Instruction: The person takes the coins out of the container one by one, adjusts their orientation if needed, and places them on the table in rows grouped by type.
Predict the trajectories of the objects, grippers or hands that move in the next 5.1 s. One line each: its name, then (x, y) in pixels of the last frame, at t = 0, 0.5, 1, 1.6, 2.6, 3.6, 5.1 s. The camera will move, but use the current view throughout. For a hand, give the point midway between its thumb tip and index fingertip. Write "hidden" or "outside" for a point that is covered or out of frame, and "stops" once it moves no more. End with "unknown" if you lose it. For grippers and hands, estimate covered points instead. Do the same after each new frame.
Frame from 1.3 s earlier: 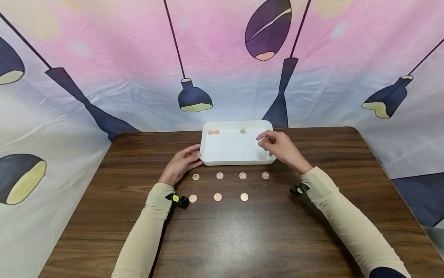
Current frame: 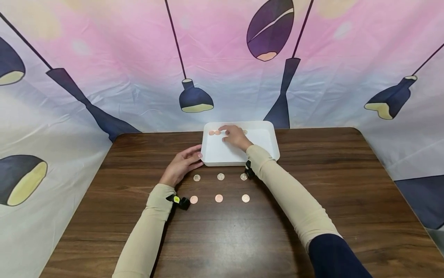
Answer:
copper coin: (217, 132) (219, 134) (231, 142) (233, 143) (236, 145) (238, 148) (252, 146)
right hand: (215, 135) (216, 138) (227, 144) (231, 148) (233, 148) (232, 148) (246, 146)

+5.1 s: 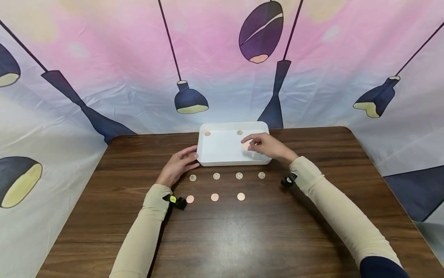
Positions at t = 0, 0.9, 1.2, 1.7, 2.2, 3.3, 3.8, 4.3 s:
copper coin: (246, 145) (265, 190) (265, 193) stops
right hand: (240, 146) (260, 190) (260, 193) (260, 196) (259, 197) (239, 141) (237, 138) (235, 139)

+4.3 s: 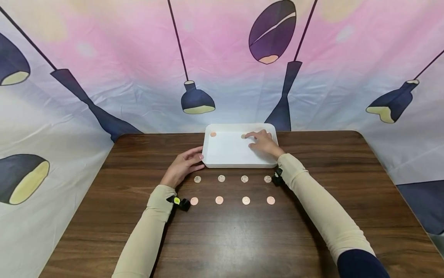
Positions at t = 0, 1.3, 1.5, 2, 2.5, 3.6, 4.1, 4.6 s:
silver coin: (244, 137) (241, 148) (241, 148) (240, 147) (242, 147) (264, 150) (287, 167) (289, 177)
right hand: (241, 141) (237, 148) (236, 149) (235, 150) (235, 149) (258, 152) (281, 170) (284, 179)

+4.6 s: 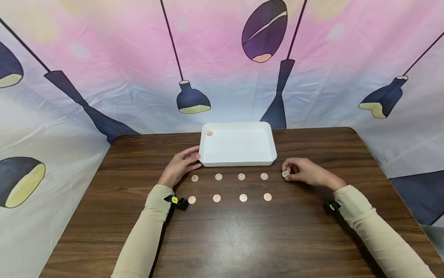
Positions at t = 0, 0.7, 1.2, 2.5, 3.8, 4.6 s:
copper coin: (210, 134) (210, 134) (210, 134) (210, 134) (210, 135) (232, 145)
right hand: (280, 176) (278, 177) (278, 173) (218, 136) (207, 139) (229, 146)

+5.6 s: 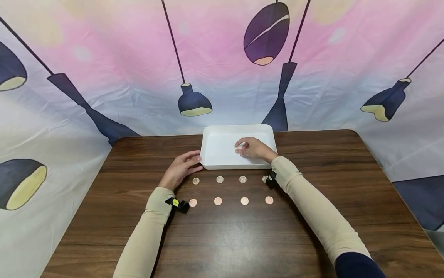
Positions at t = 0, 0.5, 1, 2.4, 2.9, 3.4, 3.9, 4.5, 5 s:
copper coin: (238, 151) (239, 151) (239, 151) (257, 148) (284, 165) (293, 191) (295, 198) stops
right hand: (230, 150) (232, 152) (232, 151) (252, 149) (278, 167) (287, 194) (288, 200) (289, 200) (277, 178)

